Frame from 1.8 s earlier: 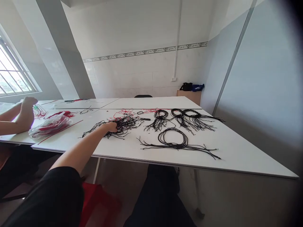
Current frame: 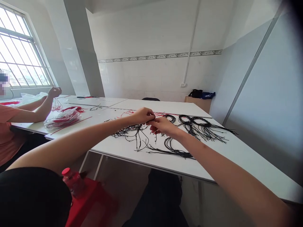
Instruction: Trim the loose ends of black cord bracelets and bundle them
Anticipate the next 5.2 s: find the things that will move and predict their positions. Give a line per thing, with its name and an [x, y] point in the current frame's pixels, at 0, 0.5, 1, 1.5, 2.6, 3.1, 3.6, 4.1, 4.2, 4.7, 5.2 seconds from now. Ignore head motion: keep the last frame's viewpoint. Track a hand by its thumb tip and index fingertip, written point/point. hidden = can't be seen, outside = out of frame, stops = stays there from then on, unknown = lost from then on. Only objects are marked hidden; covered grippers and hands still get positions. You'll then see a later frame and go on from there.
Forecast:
black cord bracelet: [144, 128] [147, 118] [175, 115] [183, 137] [169, 157] [185, 162] [181, 153] [193, 152] [193, 152] [181, 148] [180, 148]
left hand: [154, 119]/[155, 121] [134, 120]/[127, 125] [126, 111]/[125, 112] [189, 152]/[186, 160] [180, 144]/[178, 146] [153, 143]/[152, 144] [191, 145]/[190, 147] [170, 140]/[168, 145] [174, 134]/[172, 140] [172, 149]/[167, 145] [162, 151]/[162, 150]
right hand: [147, 123]/[147, 126] [166, 111]/[167, 116] [197, 95]/[201, 101] [190, 123]/[193, 135] [174, 161]/[167, 152] [207, 160]/[206, 176] [184, 152]/[182, 162] [240, 140]/[229, 144] [238, 132]/[227, 138] [191, 150]/[196, 154] [201, 164]/[201, 171]

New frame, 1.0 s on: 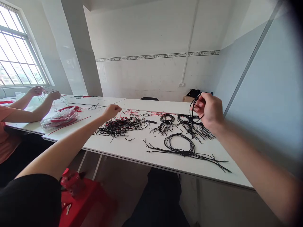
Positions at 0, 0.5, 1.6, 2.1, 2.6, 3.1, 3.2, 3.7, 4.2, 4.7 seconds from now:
black cord bracelet: [175, 114] [184, 136] [170, 156] [186, 160] [182, 151] [194, 150] [194, 150] [180, 147] stops
left hand: [126, 111]/[125, 111] [191, 150]/[187, 158] [181, 142]/[179, 144] [154, 142]/[153, 143] [192, 144]/[191, 146] [171, 138]/[169, 143] [176, 133]/[173, 139] [172, 148]/[167, 144] [162, 149]/[162, 149] [161, 148]/[162, 150]
right hand: [197, 94]/[201, 101] [191, 122]/[194, 134] [175, 159]/[168, 150] [208, 158]/[206, 173] [185, 151]/[183, 160] [239, 138]/[228, 142] [237, 130]/[226, 136] [190, 148]/[195, 153] [200, 162]/[200, 168] [201, 154]/[195, 153]

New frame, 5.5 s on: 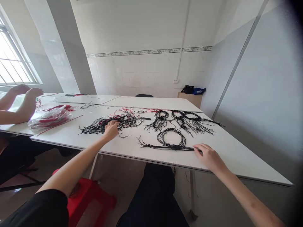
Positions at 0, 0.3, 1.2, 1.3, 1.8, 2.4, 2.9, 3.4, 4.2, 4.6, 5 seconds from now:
black cord bracelet: hidden hidden [109, 104] [113, 103] [165, 139] [184, 158] [179, 153] [192, 154] [196, 146] [179, 153] [174, 150]
left hand: [120, 128]/[120, 123] [109, 123]/[106, 122] [107, 84]/[107, 83] [113, 82]/[113, 82] [170, 119]/[168, 122] [156, 147]/[151, 154] [156, 152]/[151, 157] [164, 123]/[160, 126] [176, 164]/[171, 166] [178, 157]/[171, 160] [175, 146]/[169, 152]
right hand: [196, 149]/[192, 147] [196, 149]/[194, 150] [197, 149]/[195, 151] [197, 148]/[195, 149] [163, 135]/[160, 137] [206, 166]/[199, 173] [210, 150]/[204, 153] [243, 132]/[233, 140] [232, 120]/[224, 128] [189, 163]/[196, 179] [186, 166]/[188, 181]

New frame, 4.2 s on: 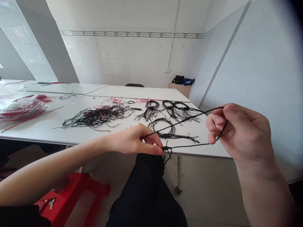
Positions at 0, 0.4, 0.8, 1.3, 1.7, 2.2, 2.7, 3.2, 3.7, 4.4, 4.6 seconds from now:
black cord bracelet: [185, 134] [168, 142] [163, 139] [166, 147] [156, 148] [138, 138] [131, 121] [130, 118] [133, 116] [135, 117] [135, 117]
left hand: [165, 153]/[160, 154] [166, 146]/[159, 149] [164, 135]/[158, 141] [161, 148]/[163, 150] [155, 147]/[153, 149] [135, 127]/[134, 128] [135, 107]/[134, 110] [131, 107]/[129, 111] [133, 108]/[132, 112] [135, 112]/[134, 113] [135, 112]/[134, 113]
right hand: [221, 105]/[212, 114] [177, 151]/[183, 166] [174, 153]/[176, 167] [174, 146]/[172, 149] [161, 146]/[163, 152] [134, 113]/[135, 112] [137, 111]/[138, 110] [137, 109]/[137, 113] [138, 110]/[141, 116] [138, 113]/[142, 117] [138, 113]/[142, 117]

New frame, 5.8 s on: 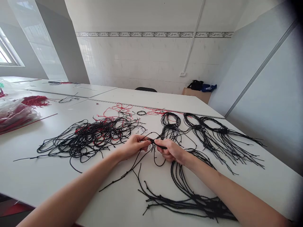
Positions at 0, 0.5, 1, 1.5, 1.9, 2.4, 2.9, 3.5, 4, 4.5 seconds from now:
black thread snips: [157, 143] [161, 139] [158, 140] [159, 138] [160, 137] [158, 139] [158, 143] [156, 144] stops
left hand: [152, 142]/[153, 145] [151, 138]/[150, 140] [149, 135]/[145, 133] [153, 140]/[147, 137] [150, 139]/[148, 138] [149, 142]/[153, 141] [149, 137]/[149, 138] [150, 142]/[149, 138] [150, 145]/[151, 139] [150, 147]/[151, 140]
right hand: [154, 140]/[162, 151] [159, 135]/[164, 146] [156, 137]/[159, 147] [152, 143]/[156, 145] [153, 141]/[158, 144] [157, 137]/[158, 144] [156, 141]/[159, 150] [155, 142]/[161, 150] [154, 143]/[160, 151] [153, 143]/[161, 151]

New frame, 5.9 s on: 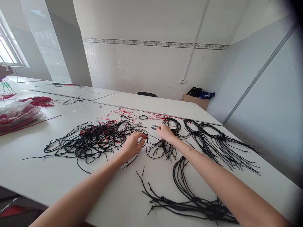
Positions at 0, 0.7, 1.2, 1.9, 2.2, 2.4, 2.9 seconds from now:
black cord bracelet: [147, 145] [152, 141] [155, 190] hidden hidden outside [222, 222]
left hand: [144, 140]/[148, 140] [145, 131]/[143, 122] [155, 137]/[160, 129] unknown
right hand: [153, 128]/[155, 131] [157, 141]/[154, 140] [189, 219]/[181, 184] unknown

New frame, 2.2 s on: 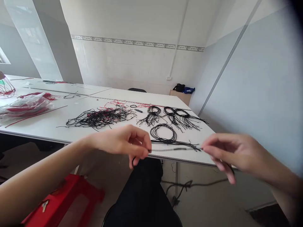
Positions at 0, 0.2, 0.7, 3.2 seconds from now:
black cord bracelet: [179, 161] [175, 131] [167, 141] hidden
left hand: [149, 156]/[146, 153] [161, 118]/[159, 121] [166, 154]/[161, 153] [90, 77]/[88, 77]
right hand: [202, 147]/[203, 154] [184, 114]/[186, 119] [176, 150]/[180, 152] [186, 144]/[182, 145]

